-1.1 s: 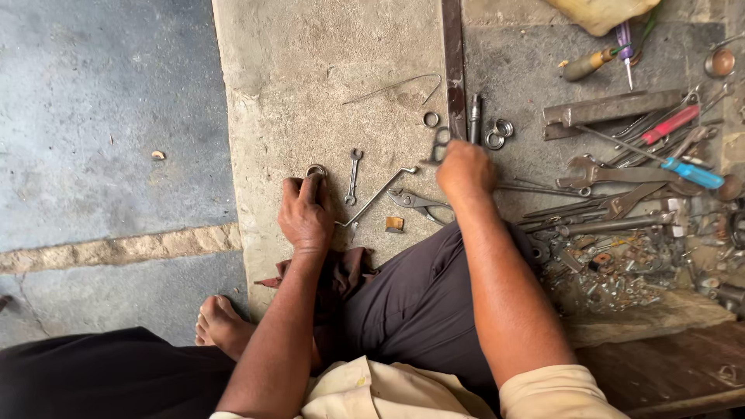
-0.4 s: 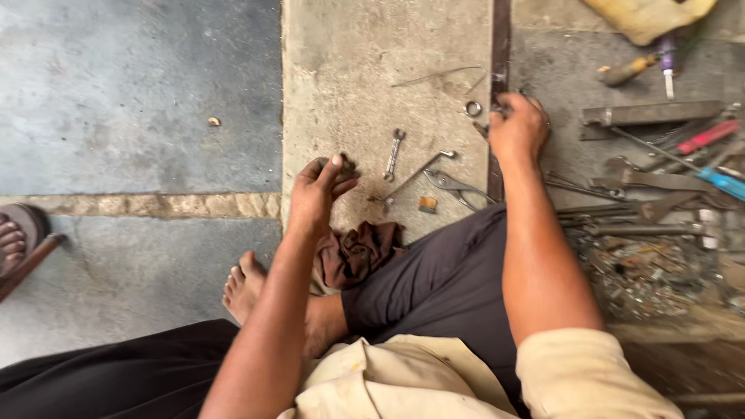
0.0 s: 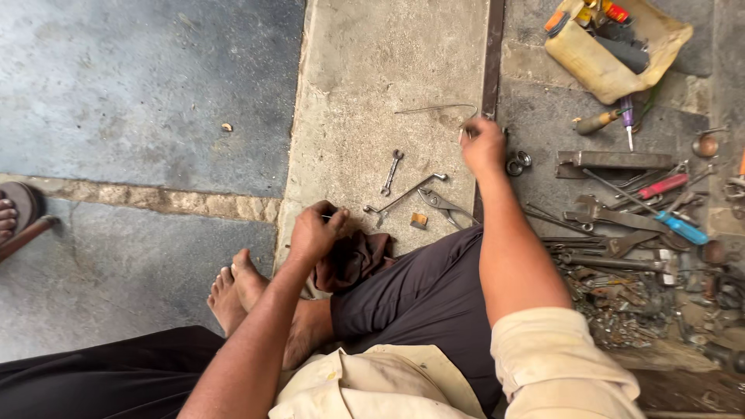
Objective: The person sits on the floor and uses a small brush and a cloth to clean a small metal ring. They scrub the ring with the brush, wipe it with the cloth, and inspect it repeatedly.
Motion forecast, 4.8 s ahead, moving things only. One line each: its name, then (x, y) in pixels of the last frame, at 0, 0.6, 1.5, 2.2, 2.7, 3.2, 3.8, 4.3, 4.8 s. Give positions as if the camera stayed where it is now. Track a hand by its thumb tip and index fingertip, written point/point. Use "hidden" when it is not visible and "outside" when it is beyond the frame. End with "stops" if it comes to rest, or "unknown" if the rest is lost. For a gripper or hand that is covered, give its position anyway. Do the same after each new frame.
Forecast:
dark metal ring cup: (328, 216) (328, 206) (328, 206) (304, 193) hidden hidden hidden (338, 212) (346, 203)
shiny metal ring nut: (470, 129) (512, 85) (511, 80) hidden hidden hidden hidden (481, 137) (481, 137)
brown cloth rag: (353, 261) (353, 261) (353, 261) (353, 261) (353, 261) (373, 251) (393, 242) (379, 197) (370, 216)
left hand: (345, 212)/(335, 220) (327, 193)/(328, 201) (327, 192)/(327, 201) (311, 218)/(310, 190) (361, 213)/(359, 203) (317, 265)/(311, 258) (354, 203)/(353, 204) (326, 196)/(347, 215) (363, 202)/(363, 203)
right hand: (458, 134)/(461, 118) (507, 108)/(526, 71) (510, 102)/(523, 75) (435, 153)/(441, 140) unknown

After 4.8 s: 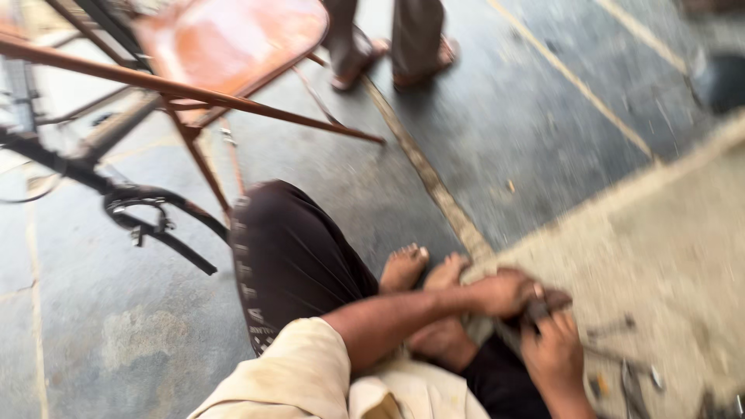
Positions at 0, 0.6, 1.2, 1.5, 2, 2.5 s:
dark metal ring cup: (530, 276) (540, 276) (535, 269) (532, 265) (580, 279) (628, 293)
brown cloth rag: (545, 307) (596, 282) (527, 269) (590, 309) (536, 306) (477, 306)
left hand: (544, 290)/(538, 290) (548, 260)/(544, 277) (519, 277)/(520, 258) (535, 251)/(541, 265) (562, 290)/(567, 276) (617, 297)/(634, 290)
right hand: (526, 321)/(532, 302) (580, 315)/(599, 312) (540, 289)/(537, 276) (601, 303)/(605, 293) (551, 288)/(557, 283) (487, 272)/(491, 270)

